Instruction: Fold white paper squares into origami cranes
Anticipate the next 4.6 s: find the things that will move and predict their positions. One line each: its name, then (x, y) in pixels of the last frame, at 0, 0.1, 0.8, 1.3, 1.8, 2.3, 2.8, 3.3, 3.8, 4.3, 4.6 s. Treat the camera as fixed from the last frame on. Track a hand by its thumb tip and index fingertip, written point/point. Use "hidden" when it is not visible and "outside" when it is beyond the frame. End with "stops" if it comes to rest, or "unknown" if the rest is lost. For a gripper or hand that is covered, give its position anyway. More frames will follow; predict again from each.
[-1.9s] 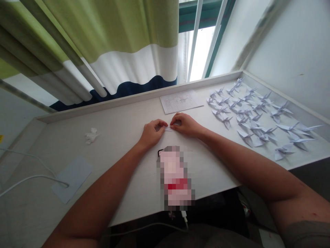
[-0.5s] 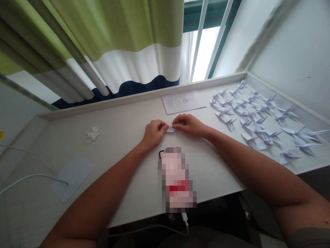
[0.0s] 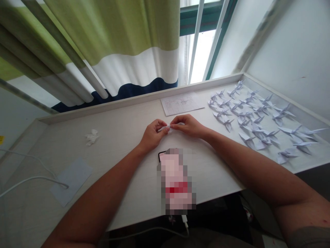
left hand: (172, 129)/(166, 127) (172, 128)/(166, 127) (172, 128)/(167, 121) (166, 129)/(169, 131) (170, 133)/(170, 135) (167, 130)/(167, 130) (168, 131)/(167, 129) (165, 133)/(167, 130) (167, 130)/(168, 133) stops

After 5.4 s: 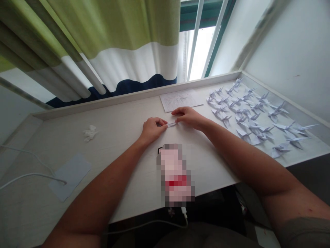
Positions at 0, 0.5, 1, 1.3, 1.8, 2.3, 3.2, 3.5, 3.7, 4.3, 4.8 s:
right hand: (175, 122)/(171, 116) (172, 124)/(170, 120) (171, 125)/(170, 122) (173, 126)/(169, 122) (172, 126)/(169, 124) (172, 126)/(169, 130) (171, 127)/(169, 129) (169, 127)/(169, 130) (170, 126)/(169, 129) (170, 125)/(172, 127) (170, 124)/(172, 126)

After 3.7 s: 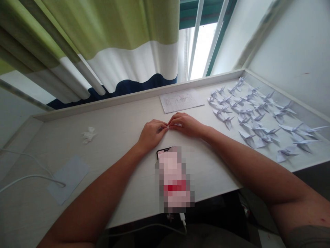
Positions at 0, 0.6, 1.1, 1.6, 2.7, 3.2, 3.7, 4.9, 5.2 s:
right hand: (169, 128)/(168, 131) (169, 127)/(171, 128) (169, 126)/(171, 128) (170, 126)/(171, 128) (171, 126)/(172, 128) (169, 127)/(169, 128) (169, 125)/(170, 128) (172, 126)/(174, 127) (172, 121)/(174, 122)

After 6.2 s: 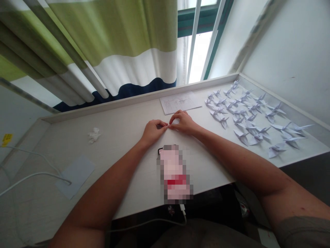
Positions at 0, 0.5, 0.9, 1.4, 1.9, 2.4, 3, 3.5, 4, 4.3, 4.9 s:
smartphone with pink screen: (174, 174) (174, 174) (174, 174) (174, 174) (174, 174) (173, 174) (166, 174) (165, 175) (167, 174) (168, 174) (168, 172)
left hand: (168, 127)/(167, 129) (167, 127)/(169, 126) (167, 127)/(169, 127) (164, 130)/(168, 127) (163, 133)/(169, 129) (170, 144)/(170, 130) (169, 142)/(169, 129) (166, 135)/(169, 129) (165, 134)/(168, 129) (166, 134)/(169, 129) (164, 131)/(169, 130)
right hand: (168, 126)/(169, 125) (168, 126)/(167, 126) (168, 126)/(167, 126) (174, 129)/(168, 127) (173, 132)/(166, 129) (181, 156)/(166, 130) (177, 157)/(165, 128) (175, 157)/(163, 130) (173, 153)/(164, 128) (173, 150)/(166, 123) (171, 127)/(169, 126)

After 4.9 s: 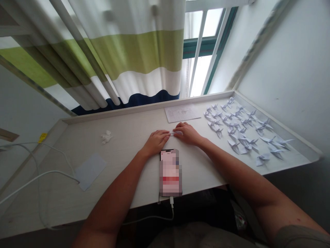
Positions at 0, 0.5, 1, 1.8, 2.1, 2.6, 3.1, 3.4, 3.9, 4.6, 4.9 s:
partly folded white paper crane: (173, 134) (165, 128) (168, 130) (170, 130) (169, 129) (168, 128) (168, 128) (169, 129) (168, 133) (166, 131) (165, 132)
left hand: (168, 137)/(172, 136) (165, 130)/(164, 130) (168, 129)/(163, 130) (172, 133)/(170, 132) (170, 131)/(170, 130) (169, 130)/(170, 129) (169, 130)/(168, 131) (170, 131)/(166, 130) (172, 132)/(164, 129) (169, 129)/(166, 130) (168, 131)/(165, 132)
right hand: (173, 134)/(172, 133) (165, 130)/(170, 132) (169, 131)/(170, 133) (170, 131)/(172, 132) (170, 130)/(170, 131) (168, 130)/(168, 131) (167, 130)/(168, 130) (168, 129)/(171, 129) (168, 133)/(170, 131) (169, 135)/(167, 133) (169, 138)/(165, 135)

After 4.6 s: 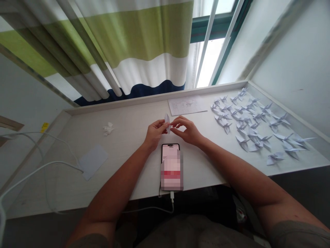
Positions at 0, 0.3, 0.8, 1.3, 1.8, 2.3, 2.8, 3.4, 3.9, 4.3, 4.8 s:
partly folded white paper crane: (168, 125) (167, 125) (166, 126) (168, 127) (172, 126) (171, 127) (170, 127) (171, 127) (173, 126) (172, 128) (173, 130)
left hand: (171, 123)/(168, 123) (170, 124)/(167, 126) (168, 123)/(165, 126) (169, 124)/(167, 127) (173, 125)/(174, 128) (172, 124)/(173, 132) stops
right hand: (171, 129)/(169, 127) (171, 132)/(167, 129) (170, 133)/(166, 128) (171, 132)/(166, 132) (170, 128)/(174, 126) (170, 130)/(172, 122) (172, 130)/(171, 130) (171, 125)/(174, 127) (172, 125)/(175, 121) (171, 125)/(172, 127) (171, 124)/(175, 128)

